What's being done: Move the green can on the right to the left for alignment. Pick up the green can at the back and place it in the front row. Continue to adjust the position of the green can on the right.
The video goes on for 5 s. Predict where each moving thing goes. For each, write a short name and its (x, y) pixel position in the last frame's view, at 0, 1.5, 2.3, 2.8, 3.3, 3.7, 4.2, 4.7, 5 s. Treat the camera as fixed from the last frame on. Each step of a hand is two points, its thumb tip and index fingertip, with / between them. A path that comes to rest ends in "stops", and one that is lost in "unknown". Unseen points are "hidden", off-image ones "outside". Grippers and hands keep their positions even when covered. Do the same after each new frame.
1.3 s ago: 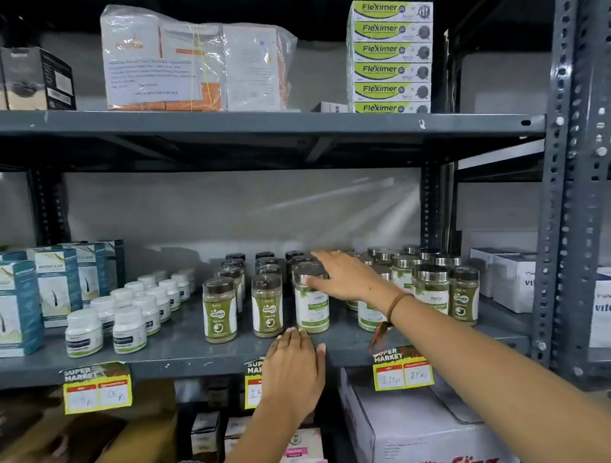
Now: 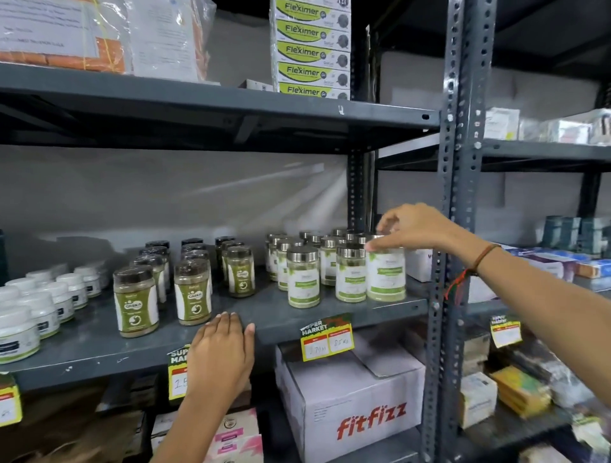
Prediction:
white and green labelled jar with silver lid: (386, 270) (395, 270) (395, 270) (395, 270) (395, 270) (395, 270) (407, 271) (397, 268) (392, 268)
olive green labelled jar with dark lid: hidden (377, 270) (270, 226) (245, 283) stops
left hand: (249, 328)/(233, 326) (248, 333)/(229, 332) (248, 329)/(230, 324) (249, 327)/(233, 315) (249, 327)/(233, 315) (249, 328)/(231, 320) (251, 327)/(231, 324) (251, 327)/(227, 338) (251, 331)/(228, 333)
right hand: (364, 245)/(377, 235) (373, 267)/(371, 245) (271, 231)/(268, 199) (242, 280)/(235, 250) (238, 280)/(236, 244) (305, 236)/(309, 220) (384, 250)/(406, 241) (386, 255)/(392, 245) (382, 257)/(382, 240)

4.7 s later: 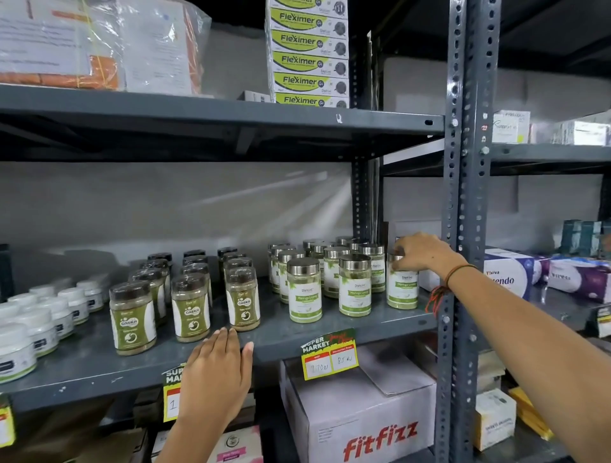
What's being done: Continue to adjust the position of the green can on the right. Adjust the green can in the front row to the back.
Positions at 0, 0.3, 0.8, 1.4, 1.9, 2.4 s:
left hand: (249, 345)/(226, 355) (248, 349)/(226, 350) (247, 350)/(225, 353) (249, 347)/(229, 343) (246, 347)/(229, 341) (247, 344)/(231, 329)
right hand: (391, 266)/(398, 256) (387, 268)/(387, 251) (345, 259)/(353, 244) (346, 279)/(346, 255) (251, 274)/(253, 246) (233, 292)/(231, 266)

